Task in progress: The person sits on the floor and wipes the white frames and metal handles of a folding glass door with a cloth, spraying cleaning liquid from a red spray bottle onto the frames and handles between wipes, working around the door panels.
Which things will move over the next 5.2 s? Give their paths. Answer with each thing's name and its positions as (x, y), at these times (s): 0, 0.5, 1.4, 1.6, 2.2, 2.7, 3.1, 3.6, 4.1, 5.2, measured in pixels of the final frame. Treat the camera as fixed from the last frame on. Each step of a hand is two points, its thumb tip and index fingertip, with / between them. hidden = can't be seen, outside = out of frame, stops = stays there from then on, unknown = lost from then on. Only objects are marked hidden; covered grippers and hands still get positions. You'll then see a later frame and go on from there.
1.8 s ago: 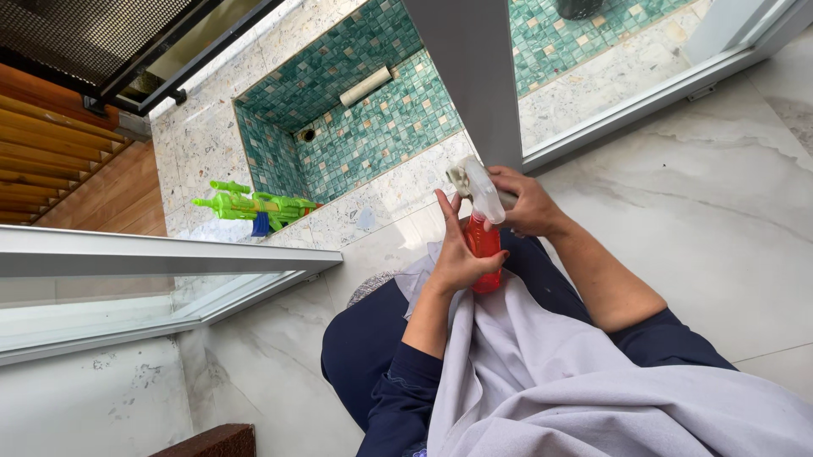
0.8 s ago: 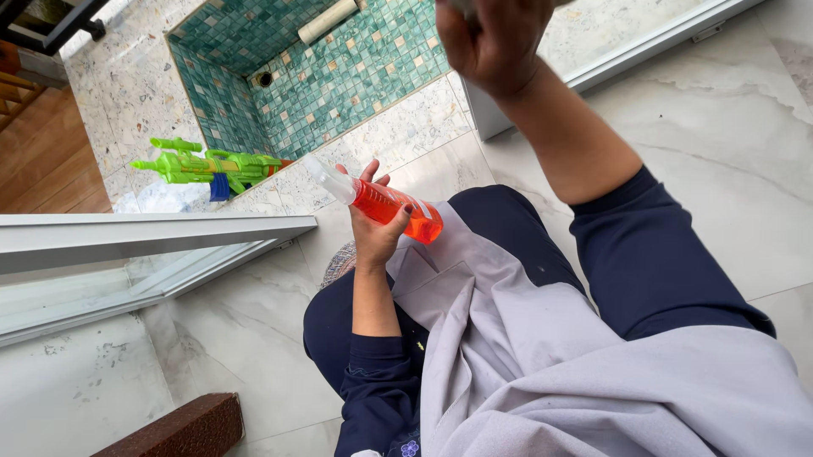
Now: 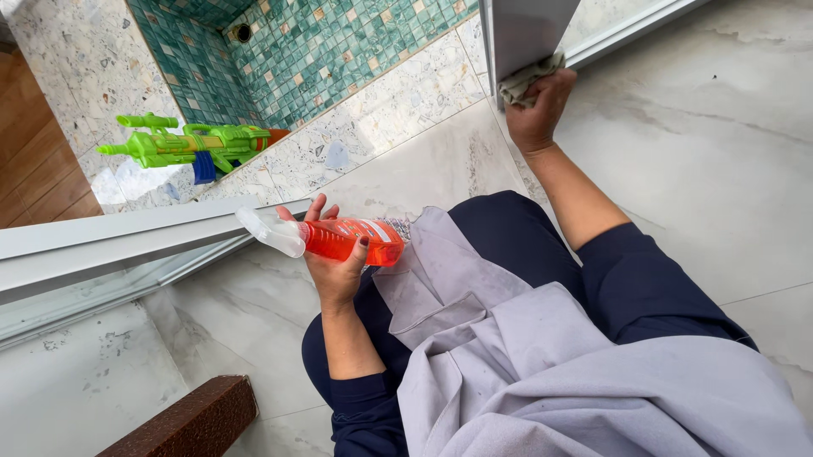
red spray bottle: (337, 239) (321, 239) (310, 231) (308, 231) (337, 220) (383, 211) (408, 210) (469, 195) (643, 142) (773, 149)
pale grey-green cleaning cloth: (527, 80) (530, 31) (568, 4) outside (501, 119) (405, 149) (402, 134) (435, 81) outside (572, 54)
left hand: (364, 241)/(282, 210) (352, 237)/(270, 211) (337, 224)/(259, 204) (333, 226)/(255, 205) (369, 220)/(317, 176) (420, 224)/(384, 161) (448, 221)/(404, 148) (452, 139)/(445, 65) outside (577, 63)/(572, 47)
right hand: (513, 83)/(530, 88) (521, 33)/(551, 36) unknown

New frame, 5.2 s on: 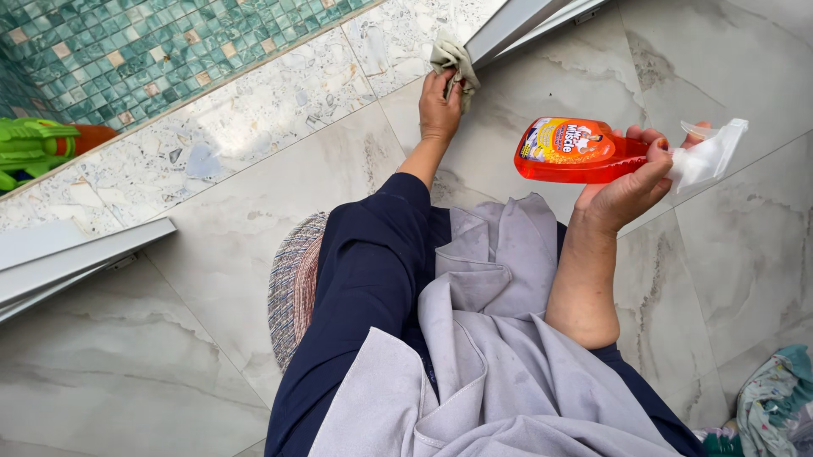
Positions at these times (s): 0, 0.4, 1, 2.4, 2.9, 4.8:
red spray bottle: (603, 152) (537, 139) (411, 121) (402, 111) stops
pale grey-green cleaning cloth: (453, 66) (414, 92) (305, 78) (575, 23) (638, 48) hidden
left hand: (458, 74)/(453, 59) (418, 89)/(406, 80) (306, 93)/(300, 80) (587, 40)/outside (608, 17)/outside outside
right hand: (659, 152)/(694, 131) (536, 126)/(545, 102) (413, 135)/(404, 93) (639, 23)/(610, 20) outside unknown

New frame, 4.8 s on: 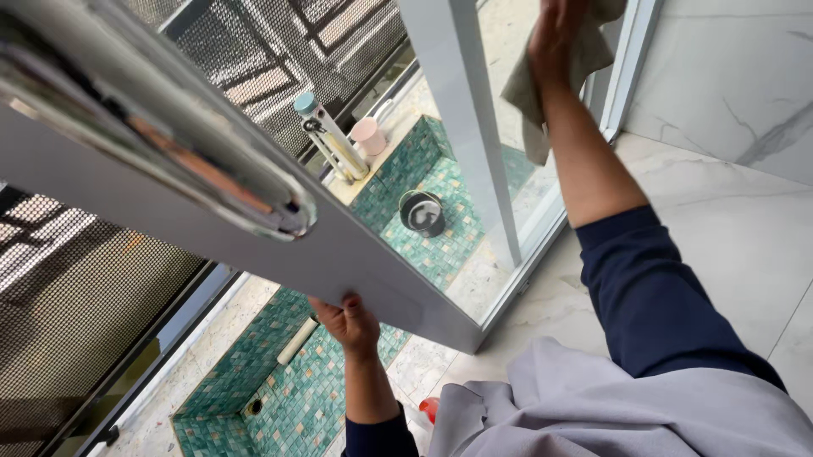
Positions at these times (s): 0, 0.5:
left hand: (350, 305)/(325, 274) (334, 324)/(320, 298)

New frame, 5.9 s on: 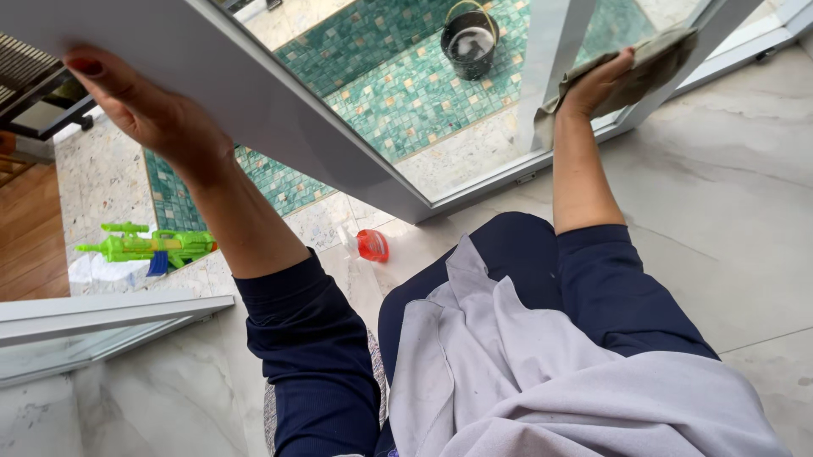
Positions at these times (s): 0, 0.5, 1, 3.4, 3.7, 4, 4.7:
pale grey-green cleaning cloth: (635, 74) (349, 45) (606, 59) (630, 74) (617, 86) (441, 52) (607, 112)
left hand: (94, 88)/(56, 27) (84, 88)/(53, 14) (57, 93)/(105, 74) (57, 95)/(100, 64) (46, 94)/(67, 60) (74, 79)/(45, 20) (61, 113)/(107, 106)
right hand: (649, 38)/(637, 22) (322, 131)/(283, 97) (664, 29)/(647, 27) (651, 47)/(678, 55) (638, 56)/(662, 61) (402, 74)/(433, 29) (635, 94)/(636, 99)

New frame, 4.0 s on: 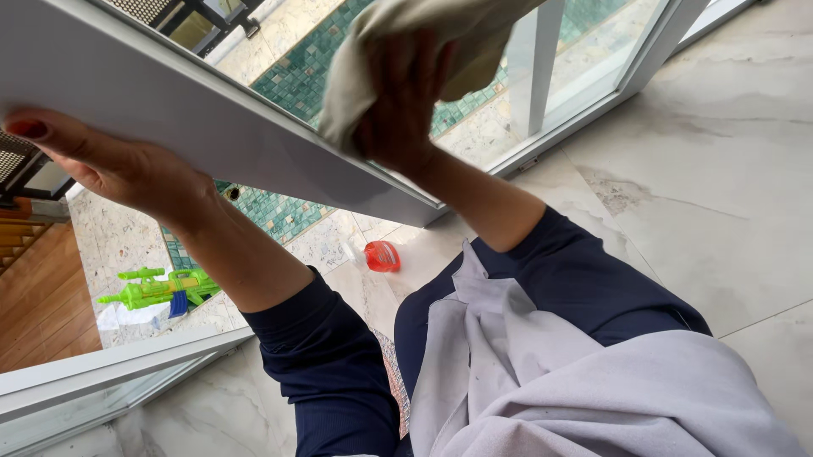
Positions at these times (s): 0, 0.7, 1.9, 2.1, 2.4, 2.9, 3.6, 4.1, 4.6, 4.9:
pale grey-green cleaning cloth: (419, 51) (605, 83) (596, 97) (577, 100) (484, 124) (551, 130) (484, 149) (481, 189) (622, 93) (513, 156)
left hand: (52, 142)/(17, 87) (46, 178)/(93, 162) unknown
right hand: (384, 80)/(408, 29) (632, 59)/(633, 63) (633, 69)/(635, 75) (607, 77)/(609, 80) (452, 141)/(471, 118) (524, 124)/(546, 94) (456, 161)/(472, 142) (458, 190)/(449, 167) (624, 70)/(636, 56) (526, 131)/(505, 127)

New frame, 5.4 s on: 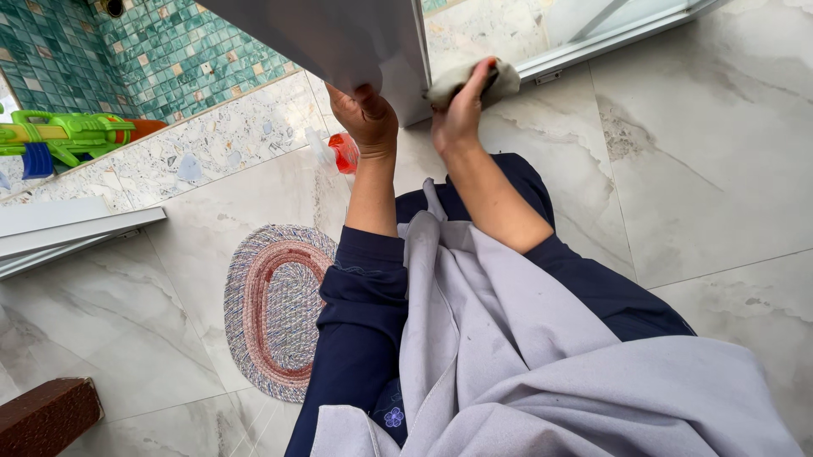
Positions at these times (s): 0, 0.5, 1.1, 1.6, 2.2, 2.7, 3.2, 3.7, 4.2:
pale grey-green cleaning cloth: (473, 83) (623, 33) (464, 93) (498, 63) (520, 225) (397, 315) (55, 447) (215, 387) (250, 416)
left hand: (357, 75)/(341, 37) (366, 80)/(349, 40) (365, 67)/(360, 31) (337, 45)/outside (422, 136)/(411, 147) (360, 316)/(366, 281) outside/(51, 414) (182, 420)/(201, 401) (227, 430)/(244, 422)
right hand: (502, 48)/(458, 32) outside (477, 61)/(449, 55) (612, 19)/outside (544, 192)/(498, 193) (426, 266)/(427, 266) (247, 313)/(261, 294) (330, 200)/(361, 156) (288, 131)/(310, 107)

